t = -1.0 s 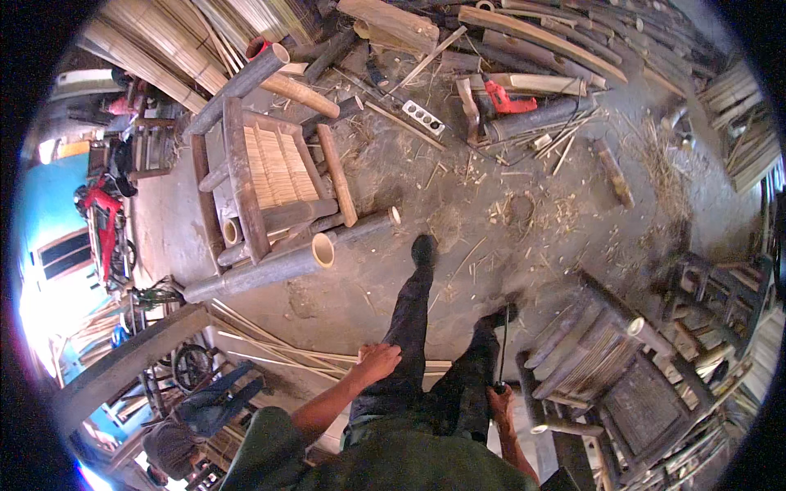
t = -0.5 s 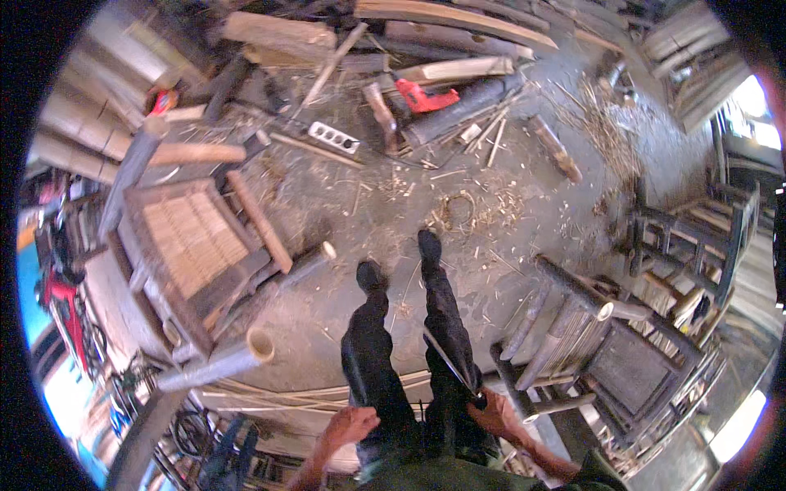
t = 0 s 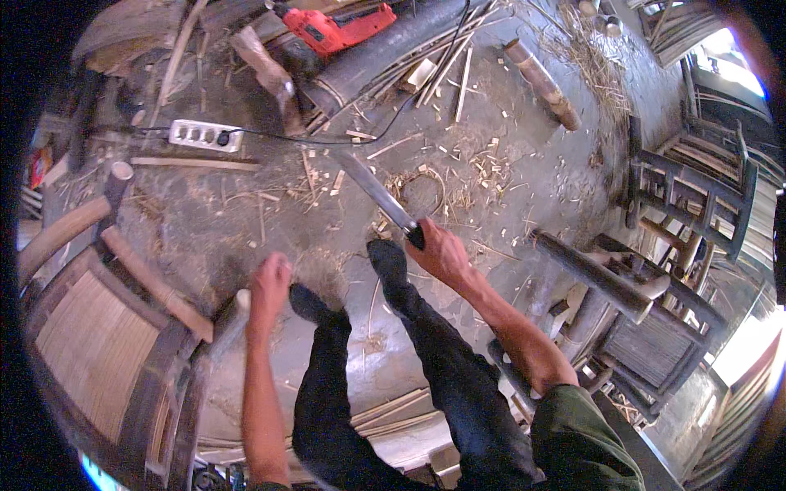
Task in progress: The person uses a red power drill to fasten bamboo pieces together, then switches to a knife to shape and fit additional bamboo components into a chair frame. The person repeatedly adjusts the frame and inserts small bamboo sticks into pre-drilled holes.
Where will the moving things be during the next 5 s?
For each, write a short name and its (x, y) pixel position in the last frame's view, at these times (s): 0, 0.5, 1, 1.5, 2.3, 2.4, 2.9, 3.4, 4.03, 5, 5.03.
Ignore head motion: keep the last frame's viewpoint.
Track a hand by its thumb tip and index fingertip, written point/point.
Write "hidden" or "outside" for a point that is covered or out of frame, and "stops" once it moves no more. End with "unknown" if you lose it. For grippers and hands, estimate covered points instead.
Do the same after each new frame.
long machete knife with dark handle: (387, 203) (373, 184) (373, 184) (379, 163) (370, 183) (362, 180) (337, 195) (277, 199) (174, 328) (165, 352) (163, 347)
thin flat bamboo strip: (196, 162) (196, 162) (196, 162) (196, 162) (193, 213) (190, 209) (146, 267) (136, 248) (178, 236) (177, 245) (177, 244)
left hand: (285, 266)/(282, 264) (244, 209)/(245, 206) (265, 193)/(262, 190) (218, 149)/(210, 156) (212, 212)/(215, 198) (211, 208)/(211, 193) (152, 247)/(150, 239) (141, 236)/(136, 222) (198, 227)/(193, 212) (192, 241)/(188, 228) (191, 241)/(187, 228)
right hand: (410, 247)/(422, 233) (422, 156)/(427, 145) (380, 148)/(386, 146) (414, 188)/(421, 174) (393, 205)/(392, 190) (387, 207)/(388, 191) (359, 217)/(356, 197) (319, 216)/(309, 183) (245, 315)/(210, 273) (248, 335)/(205, 303) (249, 333)/(206, 302)

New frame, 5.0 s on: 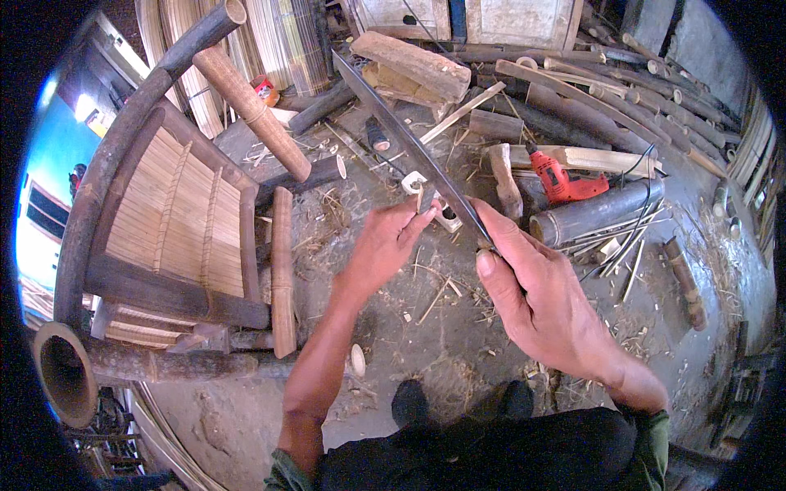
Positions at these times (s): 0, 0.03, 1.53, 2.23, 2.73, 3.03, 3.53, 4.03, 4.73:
long machete knife with dark handle: (432, 174) (429, 174) (428, 196) (432, 165) (430, 154) (441, 218) (441, 226) (438, 247) (464, 299)
thin flat bamboo strip: (426, 199) (424, 200) (417, 218) (431, 213) (439, 207) (441, 192) (433, 185) (432, 184) (392, 171)
left hand: (427, 218)/(426, 210) (423, 218)/(423, 210) (403, 232)/(419, 222) (417, 224)/(406, 209) (432, 166)/(422, 164) (434, 161)/(423, 154) (441, 137)/(428, 146) (431, 130)/(419, 139) (370, 109)/(367, 105)
right hand: (482, 269)/(476, 207) (476, 275)/(472, 211) (472, 290)/(465, 227) (476, 248)/(477, 199) (478, 235)/(477, 189) (456, 263)/(458, 221) (463, 258)/(462, 235) (473, 282)/(474, 270) (483, 343)/(489, 329)

